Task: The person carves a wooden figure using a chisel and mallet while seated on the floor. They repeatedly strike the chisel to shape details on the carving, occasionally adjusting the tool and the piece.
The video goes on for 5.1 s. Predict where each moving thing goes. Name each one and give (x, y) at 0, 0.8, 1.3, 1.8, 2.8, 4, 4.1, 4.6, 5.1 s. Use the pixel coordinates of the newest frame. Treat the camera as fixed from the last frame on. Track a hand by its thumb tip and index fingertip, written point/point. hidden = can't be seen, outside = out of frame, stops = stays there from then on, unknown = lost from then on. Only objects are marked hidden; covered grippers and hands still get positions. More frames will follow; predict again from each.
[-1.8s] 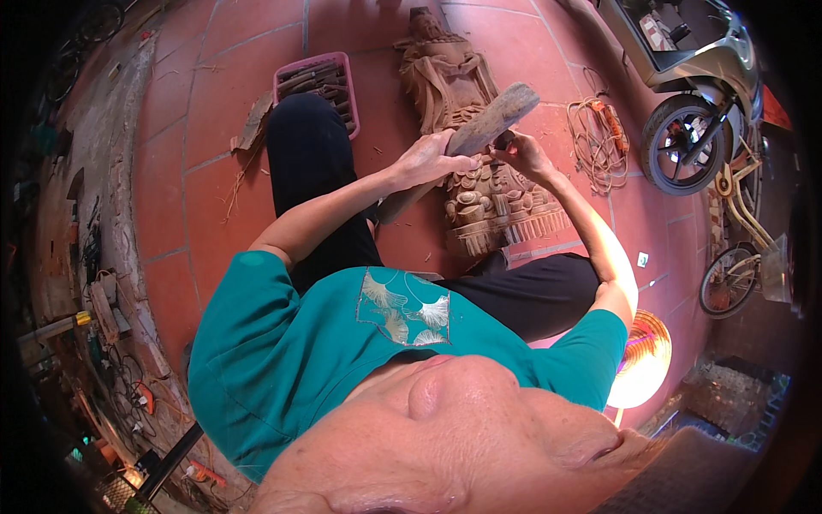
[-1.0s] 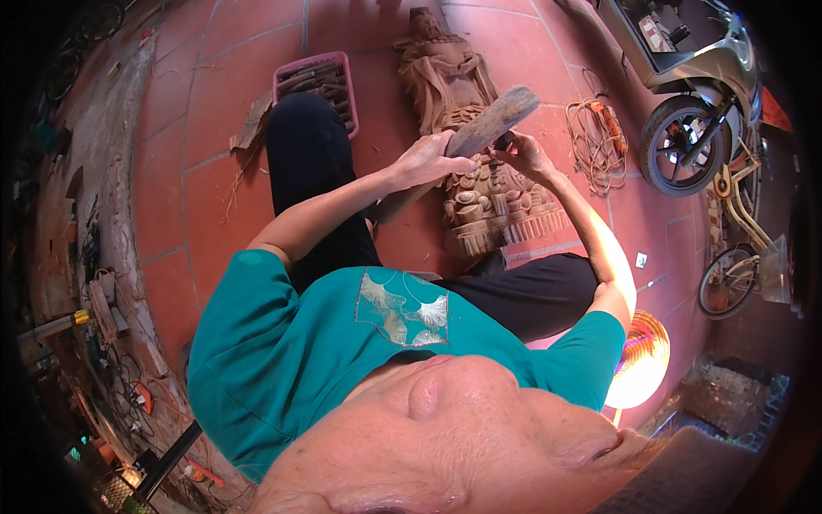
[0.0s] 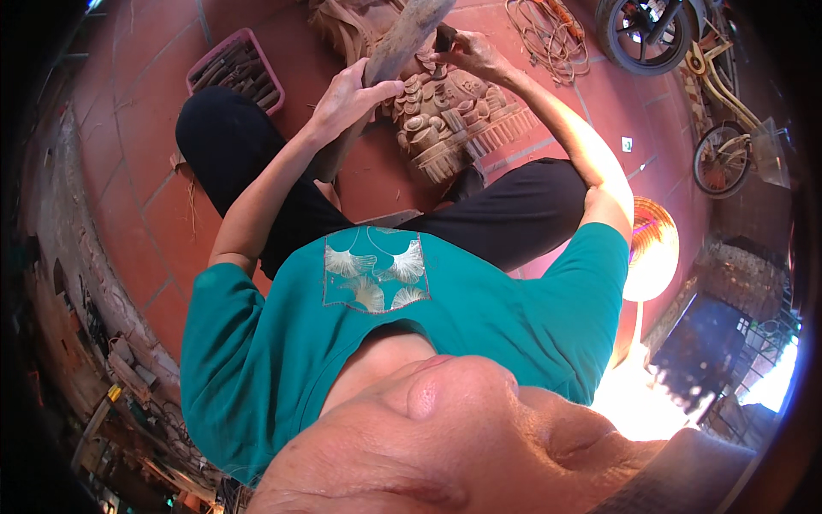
long wooden mallet: (383, 69) (383, 72) (381, 74) (395, 85) (393, 79) (421, 48) (425, 43) (418, 39) (406, 50)
dark-handled carving chisel: (442, 46) (427, 54) (450, 50) (451, 65) (464, 50) (459, 48) (459, 48) (490, 50) (475, 63)
left hand: (403, 84)/(387, 79) (404, 87)/(387, 80) (403, 84)/(387, 80) (413, 101)/(394, 87) (416, 95)/(397, 83) (444, 64)/(421, 58) (450, 60)/(432, 49) (452, 45)/(431, 49) (451, 47)/(432, 48)
right hand: (429, 59)/(440, 49) (421, 68)/(426, 52) (437, 60)/(446, 49) (433, 74)/(441, 62) (461, 57)/(457, 49) (446, 59)/(453, 54) (449, 58)/(454, 52) (478, 49)/(481, 48) (474, 49)/(477, 48)

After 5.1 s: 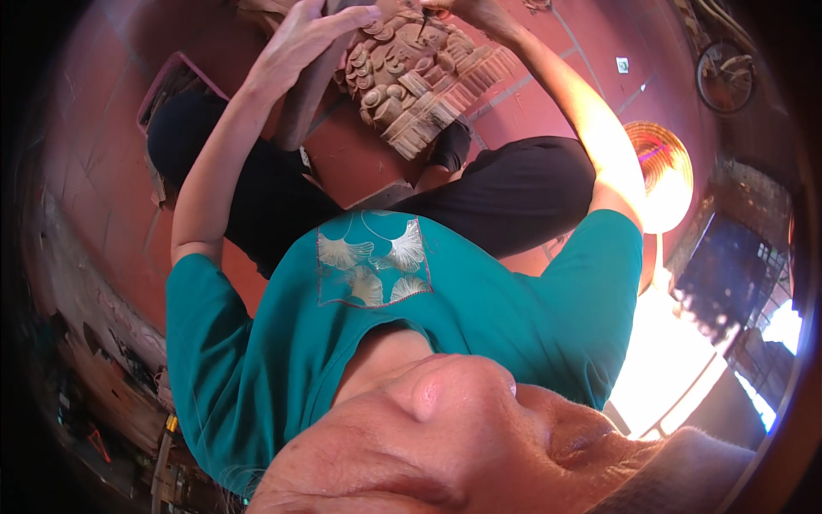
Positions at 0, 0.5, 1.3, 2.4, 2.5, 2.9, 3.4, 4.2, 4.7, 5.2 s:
long wooden mallet: (329, 32) (345, 44) (410, 35) (445, 48) (448, 47) (456, 43) (462, 57) (464, 53) (447, 51) (462, 57)
dark-handled carving chisel: (426, 13) (512, 38) (512, 54) (503, 53) (505, 53) (506, 56) (497, 66) (512, 64) stops
left hand: (380, 11)/(361, 17) (388, 19)/(382, 22) (431, 57)/(415, 28) (477, 71)/(467, 17) (481, 70)/(469, 14) (482, 64)/(468, 13) (485, 76)/(475, 23) (502, 78)/(485, 28) (480, 73)/(465, 24) (496, 86)/(487, 30)
right hand: outside (513, 5)/(522, 15) (504, 51)/(503, 45) (491, 53)/(489, 47) (493, 54)/(491, 47) (498, 56)/(496, 46) (497, 57)/(496, 49) (503, 63)/(502, 51) (516, 65)/(514, 57) (508, 66)/(506, 50)

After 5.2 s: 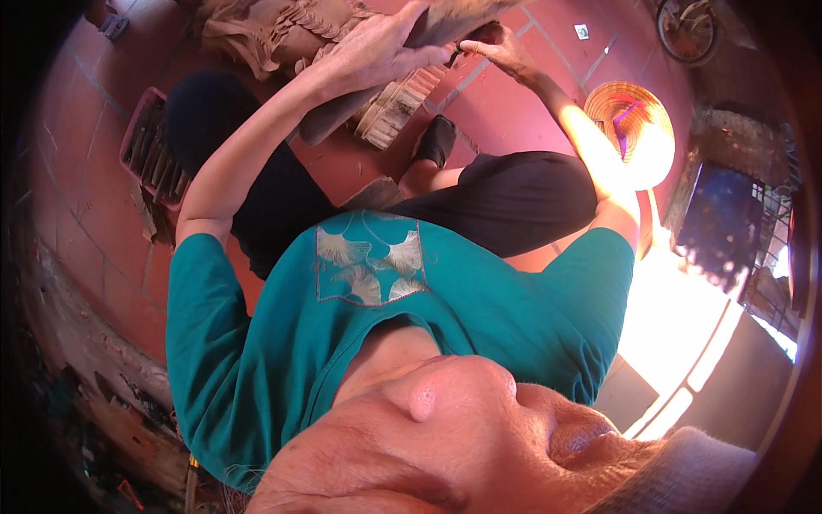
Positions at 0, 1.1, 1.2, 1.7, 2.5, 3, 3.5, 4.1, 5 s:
long wooden mallet: (411, 39) (382, 28) (384, 27) (397, 46) (407, 55) stops
dark-handled carving chisel: (469, 41) (449, 35) (446, 37) (453, 40) (457, 53) (461, 48) stops
left hand: (447, 57)/(430, 10) (418, 34)/outside (420, 42)/(401, 2) (417, 62)/(399, 25) (428, 74)/(403, 45) (435, 69)/(410, 48) stops
right hand: (461, 44)/(457, 30) (442, 42)/(441, 31) (438, 44)/(436, 31) (438, 48)/(437, 37) (451, 48)/(451, 35) stops

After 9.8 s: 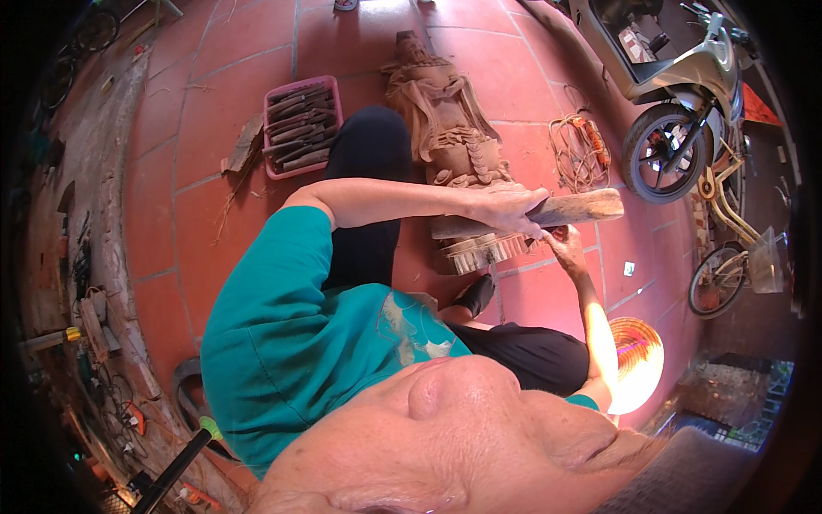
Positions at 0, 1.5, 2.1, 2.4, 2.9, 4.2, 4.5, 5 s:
long wooden mallet: (530, 215) (527, 217) (525, 220) (523, 217) (508, 210) stops
left hand: (535, 239)/(529, 210) (535, 241)/(524, 212) (529, 243)/(523, 213) (533, 239)/(525, 211) (535, 217)/(523, 210) stops

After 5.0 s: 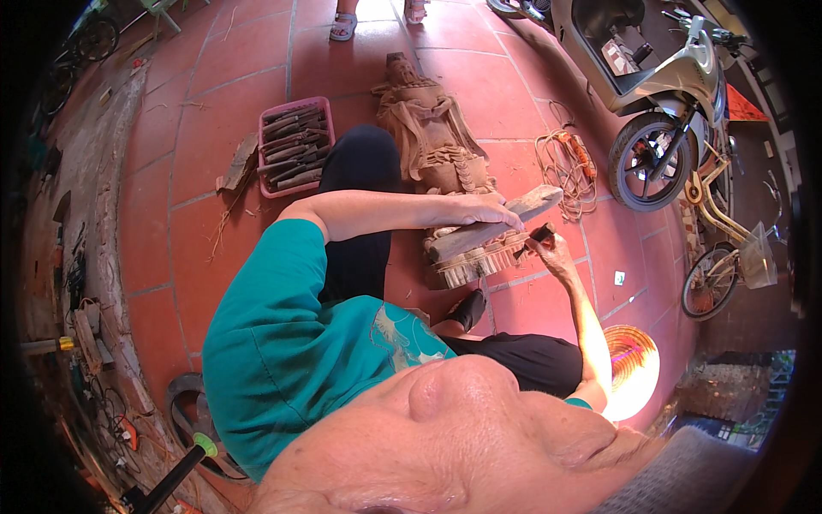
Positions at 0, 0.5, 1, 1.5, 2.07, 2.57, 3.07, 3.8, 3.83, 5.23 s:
long wooden mallet: (496, 222) (496, 223) (495, 222) (500, 225) (462, 198) (465, 206) (465, 207) (476, 210) (475, 210) (514, 223)
left hand: (520, 230)/(509, 226) (520, 231)/(508, 227) (520, 230)/(508, 227) (520, 227)/(509, 227) (498, 197)/(486, 196) (506, 208)/(491, 203) (508, 211)/(494, 205) (508, 219)/(496, 210) (509, 219)/(497, 210) (526, 244)/(517, 218)

